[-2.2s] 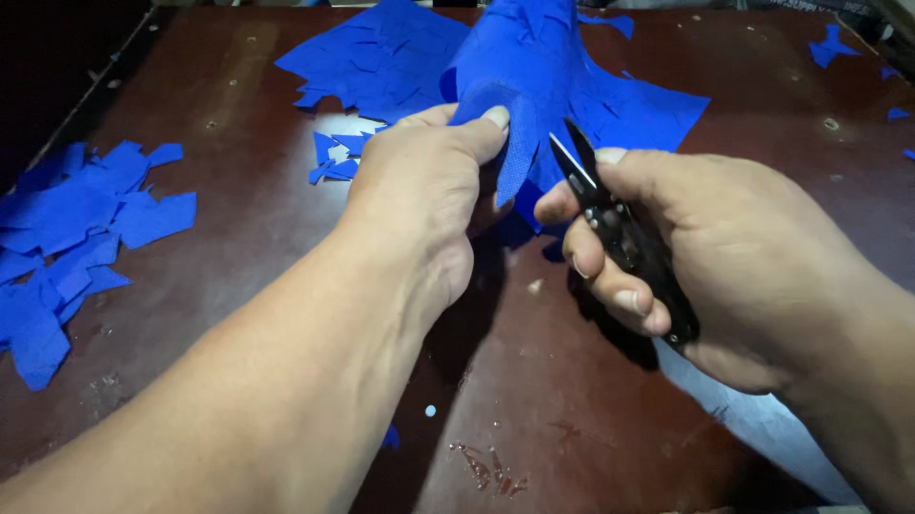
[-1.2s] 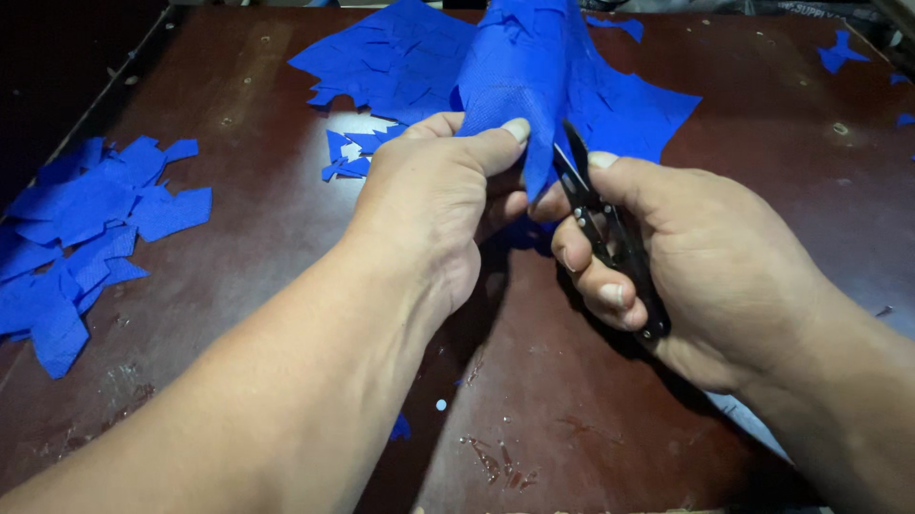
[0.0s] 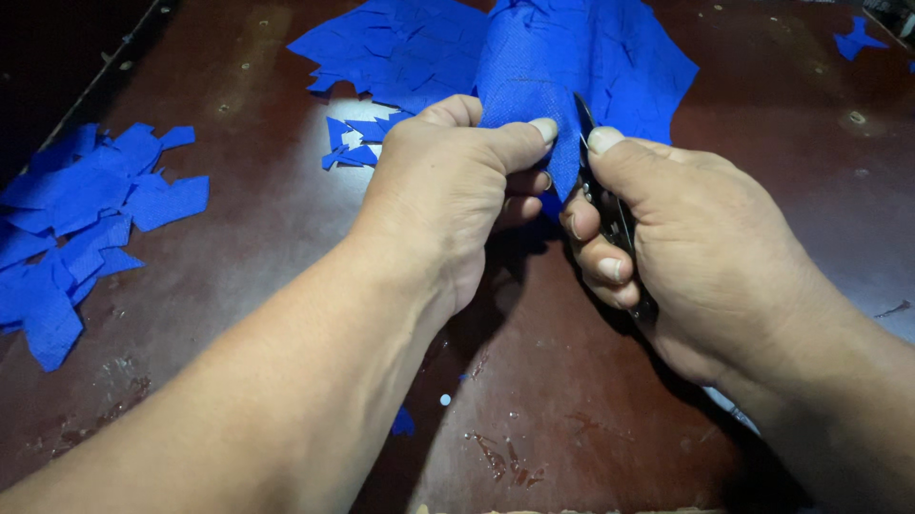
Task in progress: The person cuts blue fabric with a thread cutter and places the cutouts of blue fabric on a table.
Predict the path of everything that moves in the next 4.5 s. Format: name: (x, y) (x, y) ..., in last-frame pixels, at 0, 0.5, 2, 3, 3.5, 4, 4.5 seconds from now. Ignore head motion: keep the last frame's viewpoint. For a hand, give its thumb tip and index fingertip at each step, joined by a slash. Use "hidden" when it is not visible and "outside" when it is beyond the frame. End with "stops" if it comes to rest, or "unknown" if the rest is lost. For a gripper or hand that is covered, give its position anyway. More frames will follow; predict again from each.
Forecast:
black thread cutter: (609, 211) (608, 210) (610, 204) (636, 226) (632, 213) (615, 222) (607, 211)
large blue fabric sheet: (538, 74) (541, 72) (550, 70) (559, 119) (556, 120) (542, 125) (542, 127)
left hand: (558, 126)/(508, 124) (553, 129)/(507, 126) (549, 131)/(518, 115) (523, 127)/(502, 128) (523, 119)/(500, 128) (527, 111)/(507, 115) (533, 115)/(470, 118)
right hand: (596, 139)/(591, 191) (591, 138)/(585, 208) (591, 132)/(588, 177) (615, 157)/(573, 220) (612, 143)/(568, 187) (588, 160)/(550, 214) (582, 146)/(554, 193)

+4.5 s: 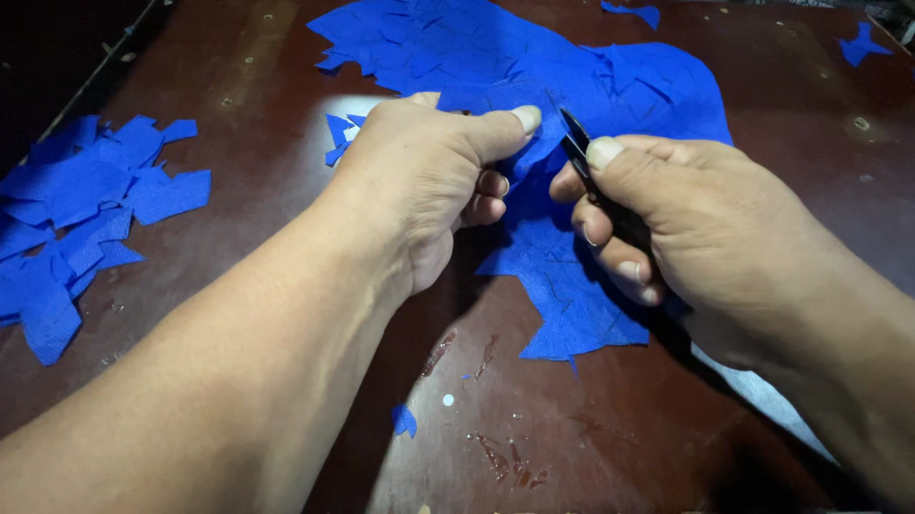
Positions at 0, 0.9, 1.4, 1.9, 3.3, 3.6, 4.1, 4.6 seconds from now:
black thread cutter: (615, 211) (617, 215) (611, 208) (605, 203) (627, 188) (627, 191) (612, 226) (611, 202)
large blue fabric sheet: (550, 126) (550, 122) (553, 122) (557, 123) (545, 160) (551, 163) (552, 199) (547, 213)
left hand: (541, 113)/(478, 116) (541, 100)/(481, 108) (547, 110)/(488, 125) (553, 109)/(503, 128) (517, 120)/(499, 129) (529, 111)/(505, 127) (519, 122)/(510, 125) (510, 122)/(499, 114)
right hand: (591, 146)/(561, 193) (591, 145)/(566, 191) (584, 136)/(570, 192) (581, 132)/(589, 187) (593, 128)/(561, 184) (610, 131)/(576, 170) (601, 147)/(557, 197) (575, 164)/(540, 207)

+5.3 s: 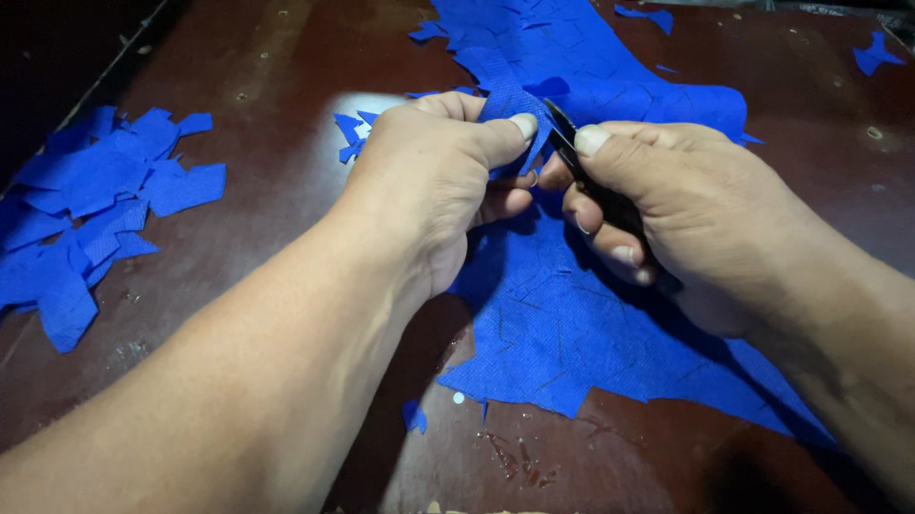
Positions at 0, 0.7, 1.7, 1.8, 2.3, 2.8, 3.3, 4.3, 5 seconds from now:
black thread cutter: (606, 197) (603, 201) (601, 198) (609, 197) (627, 162) (640, 171) (663, 158) (609, 204) (597, 206)
large blue fabric sheet: (550, 207) (550, 208) (555, 209) (556, 207) (573, 191) (575, 195) (577, 199) (553, 201) (548, 203)
left hand: (537, 122)/(511, 131) (540, 124)/(521, 137) (561, 150)/(538, 147) (564, 149)/(540, 146) (581, 210)/(564, 142) (584, 202)/(553, 145) (576, 181)/(567, 167) (499, 104)/(489, 110) (523, 117)/(495, 119)
right hand: (572, 132)/(542, 175) (570, 134)/(552, 180) (570, 128)/(579, 192) (576, 123)/(595, 168) (576, 158)/(587, 150) (576, 148)/(595, 147) (593, 128)/(630, 128) (590, 143)/(538, 180) (569, 143)/(549, 184)

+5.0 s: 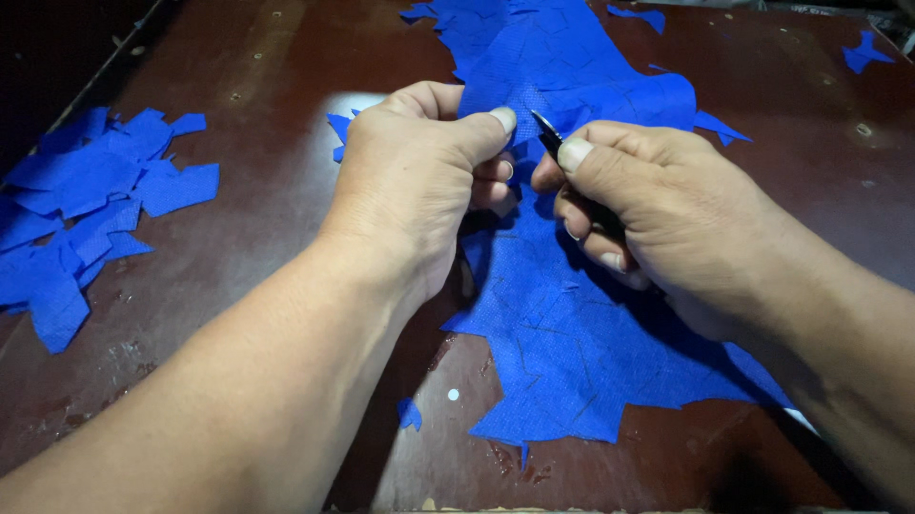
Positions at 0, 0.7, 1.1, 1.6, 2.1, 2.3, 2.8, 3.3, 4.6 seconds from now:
left hand: (514, 115)/(487, 117) (528, 123)/(495, 128) (530, 125)/(505, 123) (510, 121)/(511, 93) (512, 105)/(483, 104) (505, 110)/(495, 102) (520, 115)/(494, 112) (521, 115)/(497, 115) (529, 108)/(494, 107)

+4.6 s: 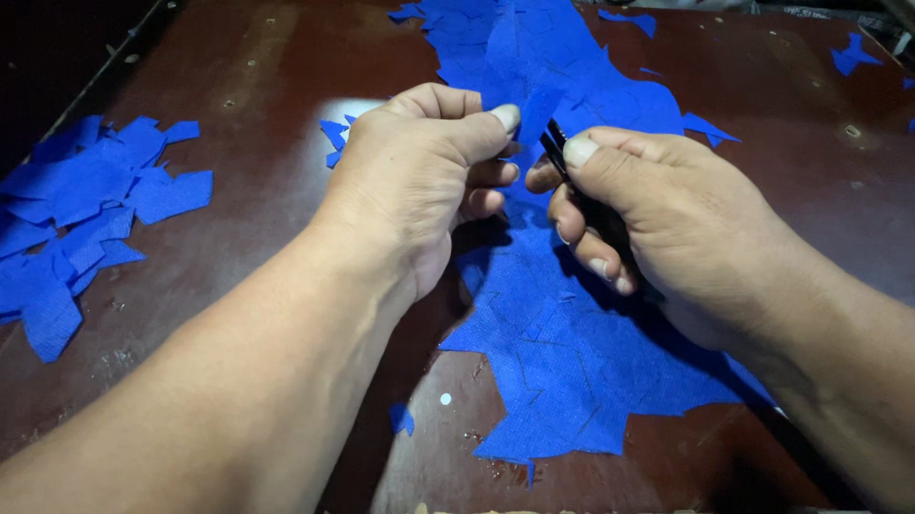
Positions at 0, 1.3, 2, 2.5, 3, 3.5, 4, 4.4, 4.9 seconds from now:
black thread cutter: (592, 208) (601, 199) (598, 201) (601, 204) (614, 194) (601, 200) (598, 202) stops
left hand: (518, 113)/(484, 112) (553, 123)/(509, 139) (546, 117)/(503, 140) (551, 117)/(513, 141) (516, 108)/(486, 127) (521, 112)/(500, 144) (506, 104)/(500, 135) (515, 112)/(502, 128) (520, 119)/(499, 142)
right hand: (566, 143)/(533, 183) (580, 131)/(579, 182) (573, 129)/(576, 193) (572, 129)/(584, 178) (592, 133)/(554, 164) (581, 142)/(540, 193) (579, 148)/(539, 196) (577, 152)/(534, 200) (568, 152)/(558, 197)

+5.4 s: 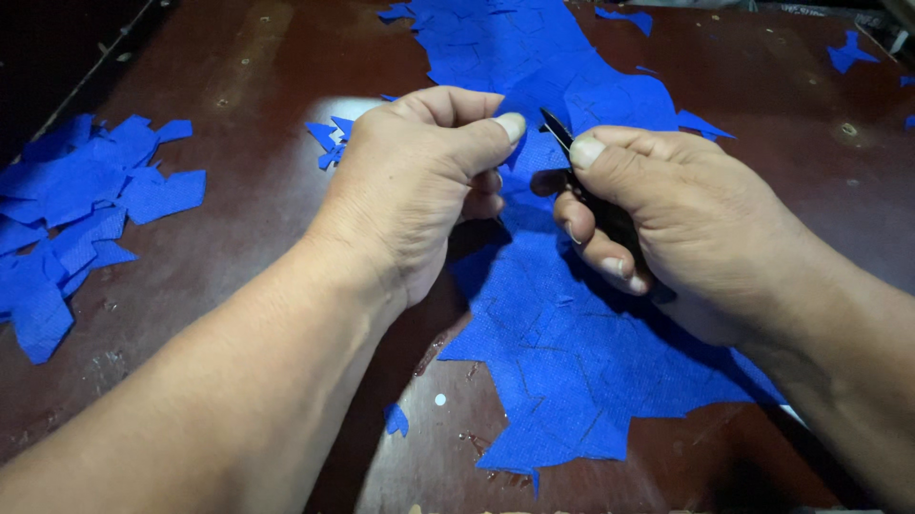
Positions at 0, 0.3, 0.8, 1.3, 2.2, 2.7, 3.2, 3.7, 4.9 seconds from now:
black thread cutter: (599, 206) (599, 205) (600, 203) (595, 207) (592, 208) (590, 208) (624, 185) (609, 192) (548, 211)
large blue fabric sheet: (538, 210) (537, 209) (537, 208) (536, 208) (537, 210) (537, 208) (545, 211) (545, 211) (517, 197)
small blue fabric cutout: hidden hidden hidden hidden (525, 130) (527, 139) (502, 124) (473, 124) hidden
left hand: (523, 121)/(503, 111) (521, 116)/(514, 118) (519, 133)/(511, 121) (520, 142)/(512, 128) (525, 141)/(502, 151) (528, 145)/(506, 153) (500, 130)/(466, 101) (466, 123)/(483, 69) (474, 126)/(441, 126)
right hand: (571, 145)/(577, 201) (570, 144)/(563, 200) (574, 143)/(581, 196) (567, 146)/(560, 194) (560, 141)/(566, 196) (556, 146)/(573, 190) (622, 118)/(577, 138) (606, 125)/(555, 152) (531, 146)/(514, 187)

